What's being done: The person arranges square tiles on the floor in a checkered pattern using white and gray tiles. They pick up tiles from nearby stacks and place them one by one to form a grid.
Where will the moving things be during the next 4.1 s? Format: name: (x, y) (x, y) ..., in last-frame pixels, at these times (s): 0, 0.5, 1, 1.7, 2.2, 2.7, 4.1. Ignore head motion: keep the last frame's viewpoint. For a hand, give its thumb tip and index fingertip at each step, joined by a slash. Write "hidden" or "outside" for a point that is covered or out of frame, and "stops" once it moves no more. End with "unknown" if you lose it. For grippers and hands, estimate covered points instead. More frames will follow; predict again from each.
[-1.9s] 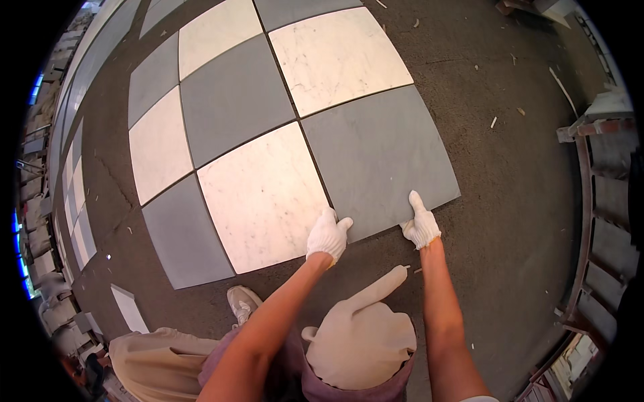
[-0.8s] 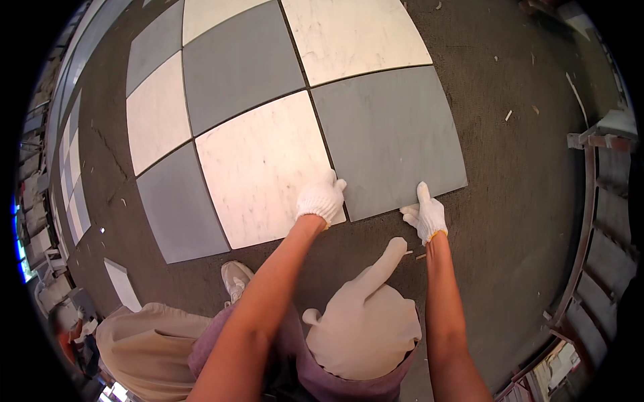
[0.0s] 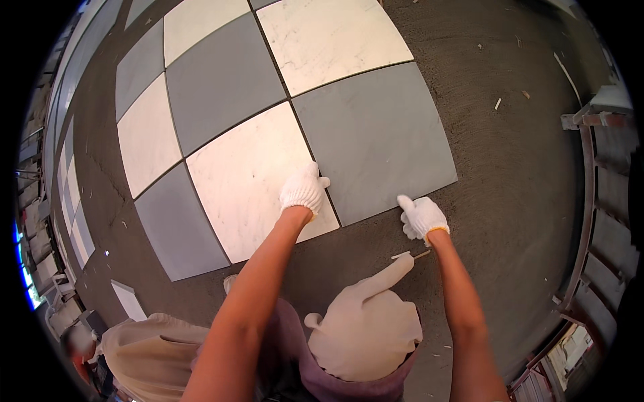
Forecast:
left hand: (326, 180)/(314, 180) (326, 183)/(313, 182) (329, 181)/(317, 181) (231, 270)/(225, 258) (146, 378)/(129, 367) (159, 397)/(153, 386) outside
right hand: (399, 203)/(406, 224) (351, 150)/(357, 120) (405, 99)/(419, 82) (364, 158)/(376, 135) (358, 173)/(365, 145) (367, 166)/(370, 138) unknown

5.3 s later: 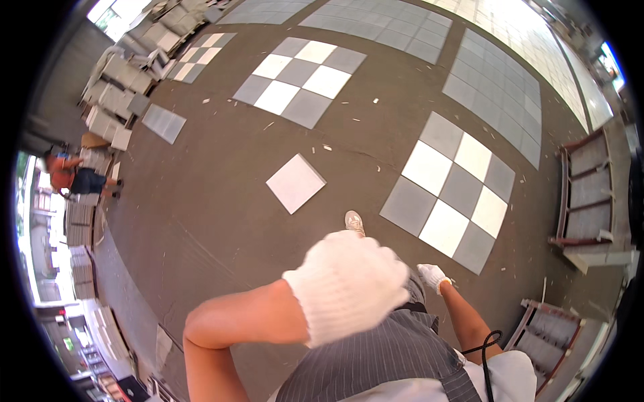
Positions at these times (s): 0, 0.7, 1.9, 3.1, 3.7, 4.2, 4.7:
left hand: (397, 291)/(381, 276) (403, 112)/(366, 105) (231, 259)/(237, 261) (226, 269)/(231, 269) (204, 250)/(211, 252) (229, 268)/(235, 270) (149, 276)/(150, 275)
right hand: (420, 266)/(420, 268) (401, 190)/(401, 194) (324, 190)/(328, 193) (286, 185)/(294, 182) (236, 162)/(242, 166) (162, 183)/(165, 185) (148, 201)/(152, 201)

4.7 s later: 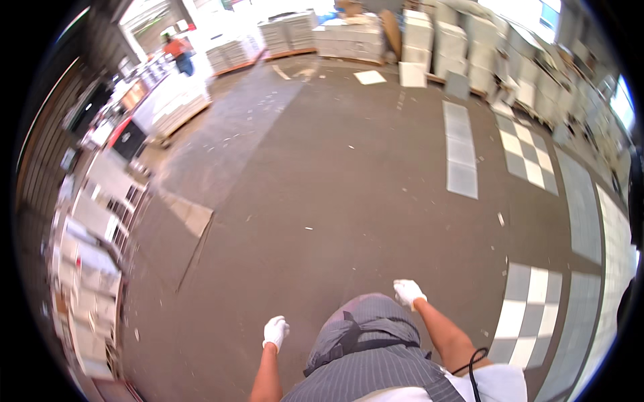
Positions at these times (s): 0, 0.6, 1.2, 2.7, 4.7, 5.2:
left hand: (283, 323)/(284, 318) (276, 275)/(278, 274) (263, 228)/(265, 230) (249, 120)/(251, 121) (246, 85)/(247, 88) (229, 70)/(230, 72)
right hand: (395, 286)/(394, 283) (381, 249)/(383, 252) (278, 165)/(278, 168) (274, 79)/(274, 85) (267, 59)/(267, 63) (277, 66)/(278, 68)

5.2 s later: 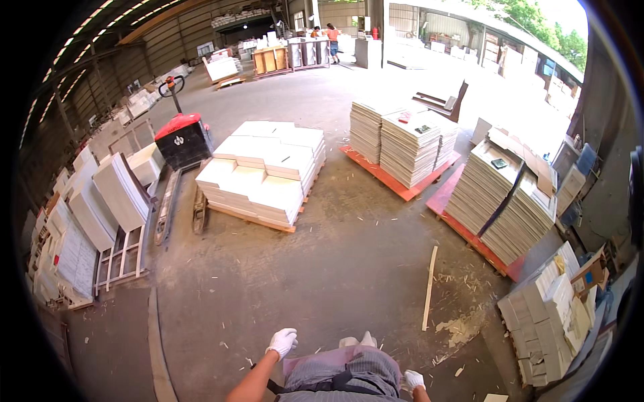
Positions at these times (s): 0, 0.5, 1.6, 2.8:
left hand: (302, 335)/(304, 332) (301, 304)/(305, 303) (332, 159)/(333, 161) (326, 109)/(326, 111)
right hand: (408, 374)/(406, 373) (423, 297)/(421, 296) (391, 197)/(392, 201) (368, 117)/(368, 120)

